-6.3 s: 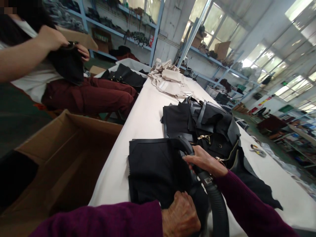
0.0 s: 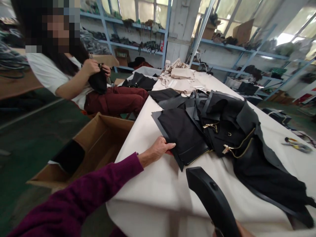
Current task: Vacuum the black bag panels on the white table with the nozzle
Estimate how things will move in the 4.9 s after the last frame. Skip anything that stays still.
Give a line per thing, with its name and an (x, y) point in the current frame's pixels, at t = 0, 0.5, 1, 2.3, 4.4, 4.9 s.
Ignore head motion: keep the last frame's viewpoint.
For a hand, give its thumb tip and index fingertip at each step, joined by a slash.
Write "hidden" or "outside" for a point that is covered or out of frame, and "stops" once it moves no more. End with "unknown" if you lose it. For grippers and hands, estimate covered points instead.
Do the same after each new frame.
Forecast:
black vacuum nozzle with hose: hidden hidden (218, 202) (231, 206) (250, 211) (237, 214)
black bag panel with leather trim: (182, 135) (170, 147) (167, 150) (168, 169) (179, 185) (187, 121)
left hand: (180, 146)/(180, 145) (166, 163)/(170, 155) (167, 167)/(171, 162) (195, 148)/(196, 152) (185, 140)/(182, 142) (204, 143)/(201, 142)

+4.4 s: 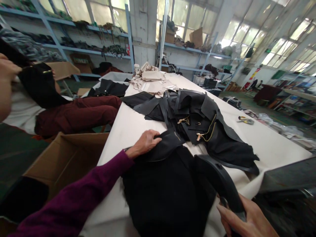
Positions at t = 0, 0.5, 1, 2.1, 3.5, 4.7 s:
black vacuum nozzle with hose: (217, 179) (210, 185) (203, 191) (207, 175) (171, 142) (177, 131)
black bag panel with leather trim: (163, 181) (155, 120) (150, 151) (145, 150) (150, 156) (153, 167)
left hand: (161, 138)/(159, 141) (173, 136)/(172, 136) (159, 182)/(165, 177) (157, 182)/(165, 178) (153, 133)/(154, 134) (154, 137)/(154, 142)

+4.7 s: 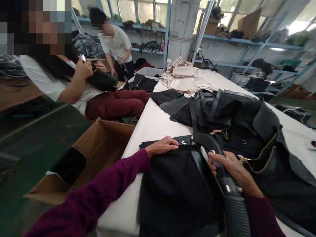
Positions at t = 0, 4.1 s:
black bag panel with leather trim: (239, 112) (188, 149)
left hand: (180, 149)/(178, 153) (171, 149)/(173, 141)

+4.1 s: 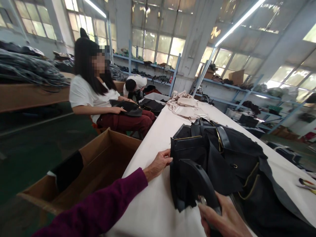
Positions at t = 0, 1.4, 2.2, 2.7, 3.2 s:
black vacuum nozzle with hose: hidden (227, 195) (214, 193) (206, 192) (203, 201)
black bag panel with leather trim: (190, 161) (192, 209) (186, 199) (194, 232) hidden
left hand: (177, 159)/(179, 154) (171, 227)/outside (185, 155)/(181, 157) (188, 168)/(179, 169) unknown

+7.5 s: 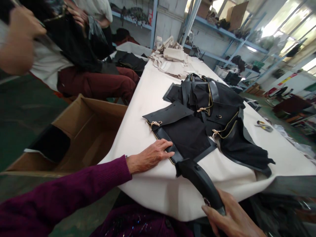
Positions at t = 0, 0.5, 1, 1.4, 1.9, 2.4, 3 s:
black vacuum nozzle with hose: (200, 180) (195, 167) (189, 152) (187, 148) (185, 145) (185, 134) (179, 141)
black bag panel with leather trim: (183, 132) (176, 131) (180, 128) (182, 131) (189, 129) (198, 130) (198, 130)
left hand: (164, 153)/(174, 154) (159, 144)/(166, 147) (154, 125)/(155, 125) (156, 126)/(158, 125) (161, 124)/(163, 126) (165, 127)/(166, 128) (164, 127)/(165, 128)

